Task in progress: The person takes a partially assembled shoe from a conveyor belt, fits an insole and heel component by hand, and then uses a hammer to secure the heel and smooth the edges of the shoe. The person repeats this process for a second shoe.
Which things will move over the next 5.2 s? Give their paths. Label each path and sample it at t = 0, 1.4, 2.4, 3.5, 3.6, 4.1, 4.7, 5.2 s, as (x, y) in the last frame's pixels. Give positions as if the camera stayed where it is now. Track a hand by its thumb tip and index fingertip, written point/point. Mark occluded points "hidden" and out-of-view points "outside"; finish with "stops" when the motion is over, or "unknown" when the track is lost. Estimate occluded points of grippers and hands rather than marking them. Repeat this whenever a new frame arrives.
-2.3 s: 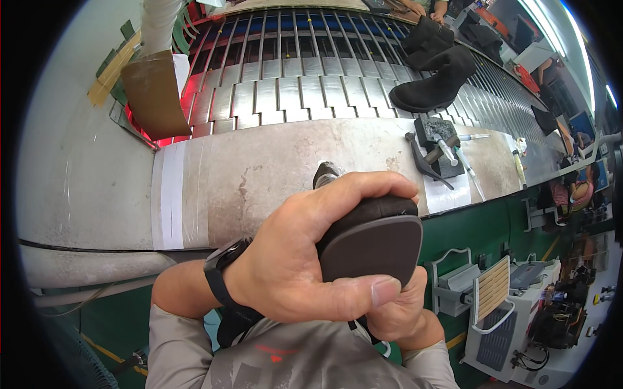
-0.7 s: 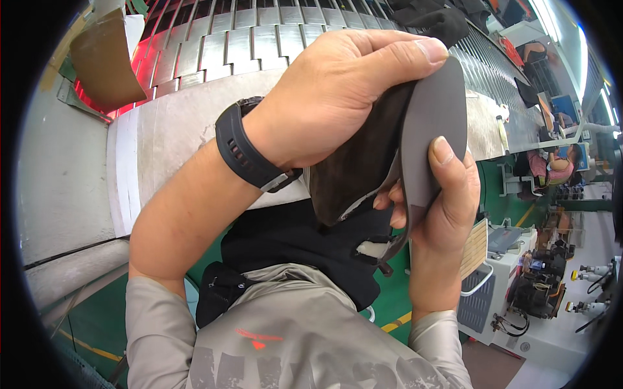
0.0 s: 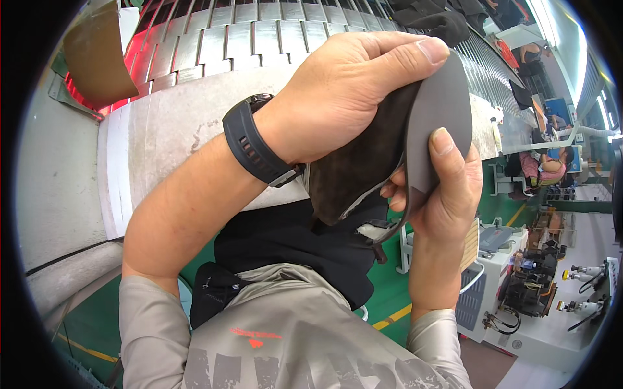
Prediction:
dark brown suede ankle boot: (358, 156) (220, 206) (246, 217) (264, 146) (266, 142) (271, 142) (283, 145) (251, 155)
brown sole with stiletto heel: (430, 146) (261, 278) (209, 288) (249, 189) (251, 186) (262, 184) (274, 182) (283, 169)
left hand: (429, 41)/(446, 65) (209, 290)/(229, 162) (149, 242)/(169, 197) (237, 185)/(230, 157) (236, 181)/(230, 156) (241, 175)/(236, 156) (301, 142)/(297, 103) (287, 117)/(295, 84)
right hand: (445, 117)/(416, 113) (271, 281)/(305, 253) (228, 272)/(251, 261) (269, 181)/(281, 175) (270, 181)/(281, 174) (280, 182)/(298, 176) (327, 176)/(337, 165) (312, 177)/(331, 121)

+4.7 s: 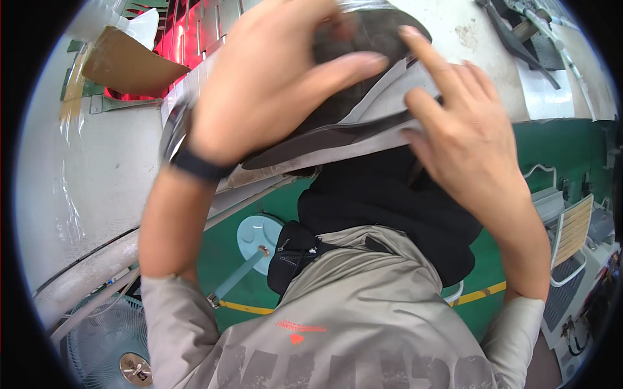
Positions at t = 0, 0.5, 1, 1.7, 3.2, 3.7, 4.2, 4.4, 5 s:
dark brown suede ankle boot: (346, 83) (295, 105) (264, 102) (270, 109) (348, 100) (345, 105) stops
brown sole with stiletto heel: (346, 133) (341, 117) (298, 109) (296, 121) (396, 104) (394, 107) (396, 111) (394, 97) (392, 104)
left hand: (370, 76)/(349, 24) (329, 44)/(331, 1) (229, 7)/(319, 24) (262, 20)/(317, 28) outside outside outside outside outside
right hand: (421, 121)/(431, 105) (375, 128)/(368, 24) (329, 109)/(311, 79) (319, 100)/(295, 72) (355, 42)/(376, 29) (374, 71)/(417, 84) (386, 93)/(416, 80) (384, 101)/(403, 79) (378, 145)/(401, 78)

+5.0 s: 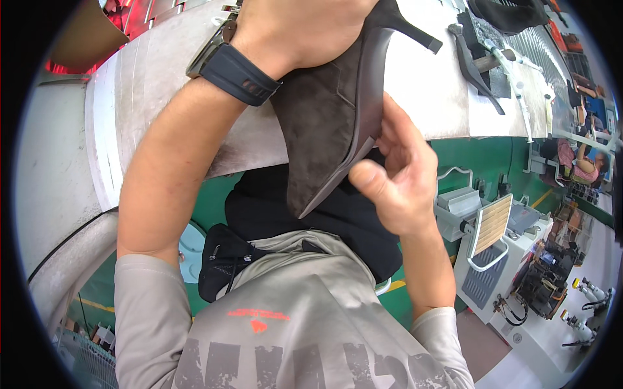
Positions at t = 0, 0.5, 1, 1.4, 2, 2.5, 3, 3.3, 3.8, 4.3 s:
dark brown suede ankle boot: (316, 107) (318, 105) (301, 33) (283, 48) (297, 56) (302, 68) (305, 70) (346, 75) (359, 61) (347, 73)
brown sole with stiletto heel: (369, 112) (370, 101) (322, 73) (295, 90) (320, 104) (329, 114) (334, 115) (373, 98) (366, 88) (354, 102)
cobbler's hammer: (473, 68) (473, 68) (473, 68) (473, 68) (473, 68) (473, 68) (473, 68) (473, 68) (469, 62) (445, 152)
left hand: outside outside (287, 117)/(252, 8) (287, 127)/(276, 36) (290, 136)/(277, 54) (293, 145)/(281, 73) (328, 163)/(315, 102) (355, 133)/(359, 40) (347, 95)/(368, 19) (337, 111)/(375, 35)
right hand: (348, 150)/(370, 87) (350, 114)/(355, 84) (344, 93)/(381, 17) (310, 106)/(338, 47) (351, 115)/(373, 25) (351, 116)/(373, 45) (351, 100)/(386, 28) (477, 80)/(476, 56) (480, 68)/(466, 39) (419, 125)/(433, 95)

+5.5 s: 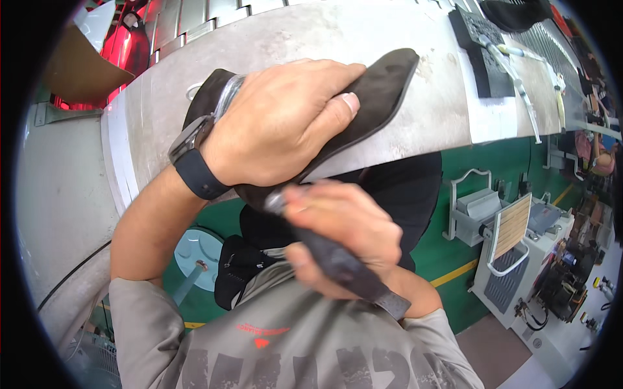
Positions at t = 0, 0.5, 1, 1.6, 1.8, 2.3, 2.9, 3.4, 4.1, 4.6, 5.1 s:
dark brown suede ankle boot: (346, 122) (355, 114) (364, 112) (355, 107) (356, 108) (359, 109) (368, 109) (363, 113) (354, 118) (351, 119) (284, 160)
brown sole with stiletto heel: (341, 149) (357, 147) (366, 144) (368, 127) (370, 123) (380, 116) (386, 126) (367, 141) (354, 157) (353, 158) (305, 173)
cobbler's hammer: (336, 261) (423, 183) (440, 175) (458, 154) (464, 150) (484, 57) (479, 87) (457, 167) (477, 210) (468, 228) (350, 254)
left hand: (339, 99)/(353, 66) (345, 144)/(366, 57) (349, 144)/(364, 62) (343, 143)/(365, 65) (347, 145)/(369, 64) (348, 159)/(363, 62) (349, 163)/(362, 63) (350, 158)/(355, 62) (337, 156)/(358, 65) (332, 153)/(354, 70) (369, 95)/(350, 80)
right hand: (294, 238)/(300, 200) (406, 189)/(414, 145) (407, 181)/(415, 144) (410, 168)/(422, 120) (416, 164)/(425, 119) (465, 73)/(441, 58) (442, 123)/(438, 81) (405, 177)/(419, 126) (447, 223)/(471, 168) (421, 191)/(436, 148) (328, 208)/(341, 186)

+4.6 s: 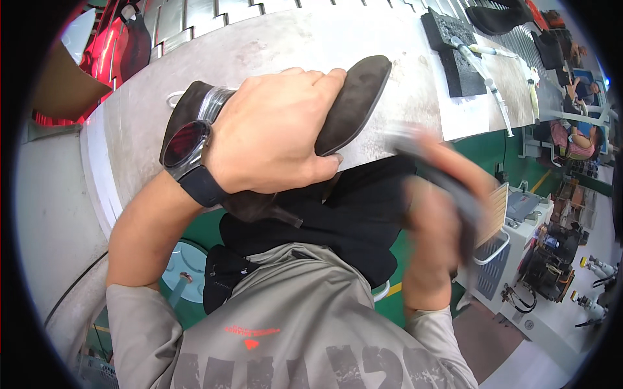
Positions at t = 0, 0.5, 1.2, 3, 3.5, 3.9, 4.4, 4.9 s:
dark brown suede ankle boot: (336, 117) (276, 157) (336, 117) (314, 162) (293, 100) (293, 113) (298, 106) (302, 102)
brown sole with stiletto heel: (339, 151) (293, 170) (349, 136) (389, 291) (351, 135) (353, 140) (353, 129) (348, 127)
cobbler's hammer: (446, 190) (357, 219) (445, 125) (511, 289) (415, 241) (405, 259) (421, 222) (424, 198)
left hand: (320, 148)/(339, 73) (353, 94)/(334, 82) (332, 148)/(341, 67) (394, 232)/(489, 205) (358, 185)/(350, 144) (358, 185)/(345, 151) (348, 172)/(347, 151) (350, 182)/(342, 158)
right hand: (403, 172)/(413, 135) (321, 195)/(334, 172) (419, 105)/(412, 85) (465, 359)/(492, 258) (394, 247)/(393, 215) (382, 255)/(390, 229) (399, 222)/(401, 194) (408, 197)/(401, 171)

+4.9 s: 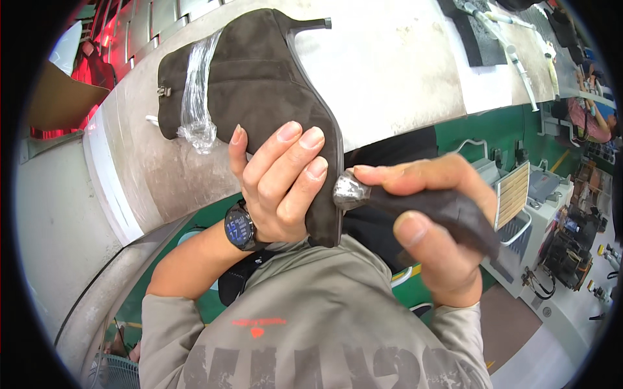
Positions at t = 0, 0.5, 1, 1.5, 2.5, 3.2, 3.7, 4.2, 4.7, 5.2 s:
dark brown suede ankle boot: (263, 97) (258, 92) (250, 97) (253, 100) outside outside stops
brown sole with stiletto heel: (329, 117) (319, 113) (320, 124) (317, 101) (267, 13) outside stops
cobbler's hammer: (428, 206) (450, 133) (398, 55) (423, 5) hidden (408, 69) stops
black sole with stiletto heel: (101, 70) (101, 70) (101, 70) (101, 70) (101, 70) (101, 70) (107, 43) outside outside outside
left hand: (339, 184)/(319, 160) (341, 189)/(314, 173) (340, 186)/(319, 193) (326, 183)/(329, 187) (197, 89)/(191, 51) (232, 94)/(219, 54) (118, 35)/(95, 46) outside (78, 56)/(62, 76) unknown
right hand: (398, 222)/(397, 174) (456, 118)/(422, 99) (348, 37)/(325, 53) (337, 0)/(330, 6) outside outside outside outside (319, 13)/(325, 1) (330, 32)/(324, 6)

